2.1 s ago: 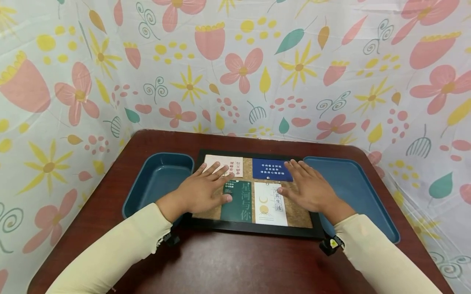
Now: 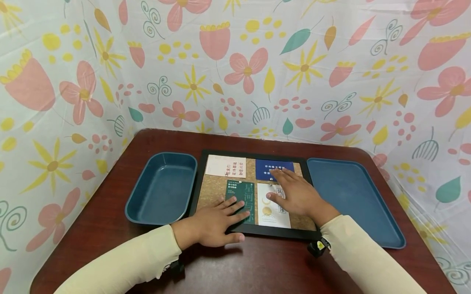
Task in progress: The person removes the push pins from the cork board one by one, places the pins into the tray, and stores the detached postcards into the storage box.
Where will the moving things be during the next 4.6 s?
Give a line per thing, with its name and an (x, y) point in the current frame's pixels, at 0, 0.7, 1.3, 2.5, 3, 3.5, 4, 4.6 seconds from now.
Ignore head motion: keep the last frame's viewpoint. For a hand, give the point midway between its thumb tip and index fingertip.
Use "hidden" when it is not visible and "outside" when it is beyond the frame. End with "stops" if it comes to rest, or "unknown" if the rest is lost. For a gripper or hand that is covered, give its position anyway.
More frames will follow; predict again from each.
right hand: (276, 182) (269, 184) (265, 184) (255, 185) (252, 184) (250, 183) stops

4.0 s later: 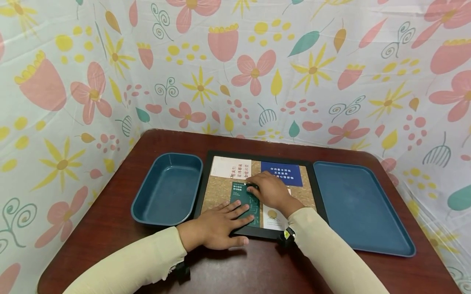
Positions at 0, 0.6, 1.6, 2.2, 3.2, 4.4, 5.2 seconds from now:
small pale push pin: (245, 183) (245, 183) (245, 183) (246, 182) hidden hidden (260, 183)
right hand: (254, 185) (253, 185) (252, 185) (253, 184) (255, 181) (261, 184) (269, 183)

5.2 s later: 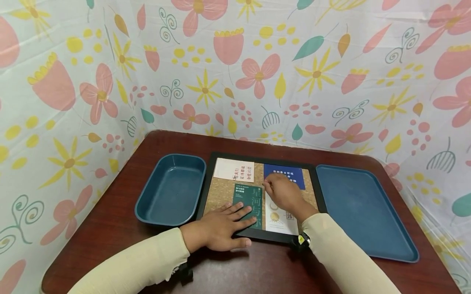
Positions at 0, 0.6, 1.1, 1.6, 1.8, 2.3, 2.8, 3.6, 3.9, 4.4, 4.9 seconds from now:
small pale push pin: (263, 185) (268, 185) (273, 185) (278, 185) (280, 186) (286, 186) (291, 187) (298, 188) (300, 189) (304, 189) (309, 190)
right hand: (271, 186) (277, 186) (283, 187) (288, 187) (290, 187) (295, 188) (302, 191) (308, 191) (311, 190) (316, 192) (319, 193)

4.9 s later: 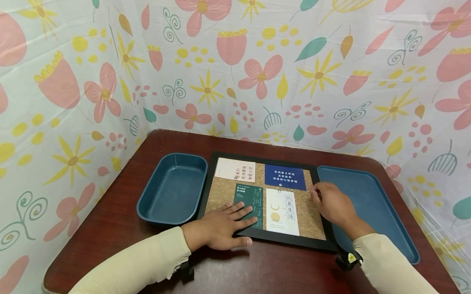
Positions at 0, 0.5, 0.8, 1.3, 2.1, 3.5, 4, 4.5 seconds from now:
small pale push pin: (310, 190) (312, 192) (314, 193) (318, 196) (324, 198) (333, 201) (330, 209) (330, 209)
right hand: (320, 194) (323, 195) (325, 195) (328, 197) (333, 200) (342, 204) stops

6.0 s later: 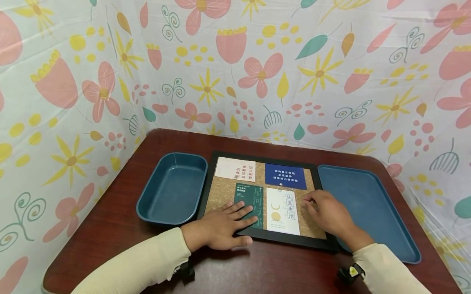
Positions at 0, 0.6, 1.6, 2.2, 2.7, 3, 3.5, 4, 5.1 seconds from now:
right hand: (312, 203) (303, 204) (288, 204) (280, 206) (276, 206) (274, 208) (271, 207) (269, 205) (268, 204)

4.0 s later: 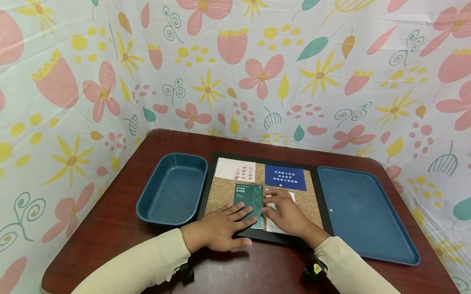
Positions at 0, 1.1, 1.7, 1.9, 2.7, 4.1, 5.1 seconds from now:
dark green postcard: (248, 206) (247, 204) (249, 201) (249, 201) (244, 200) (232, 197) (227, 197)
right hand: (269, 206) (268, 205) (270, 203) (270, 203) (266, 203) (255, 200) (249, 201)

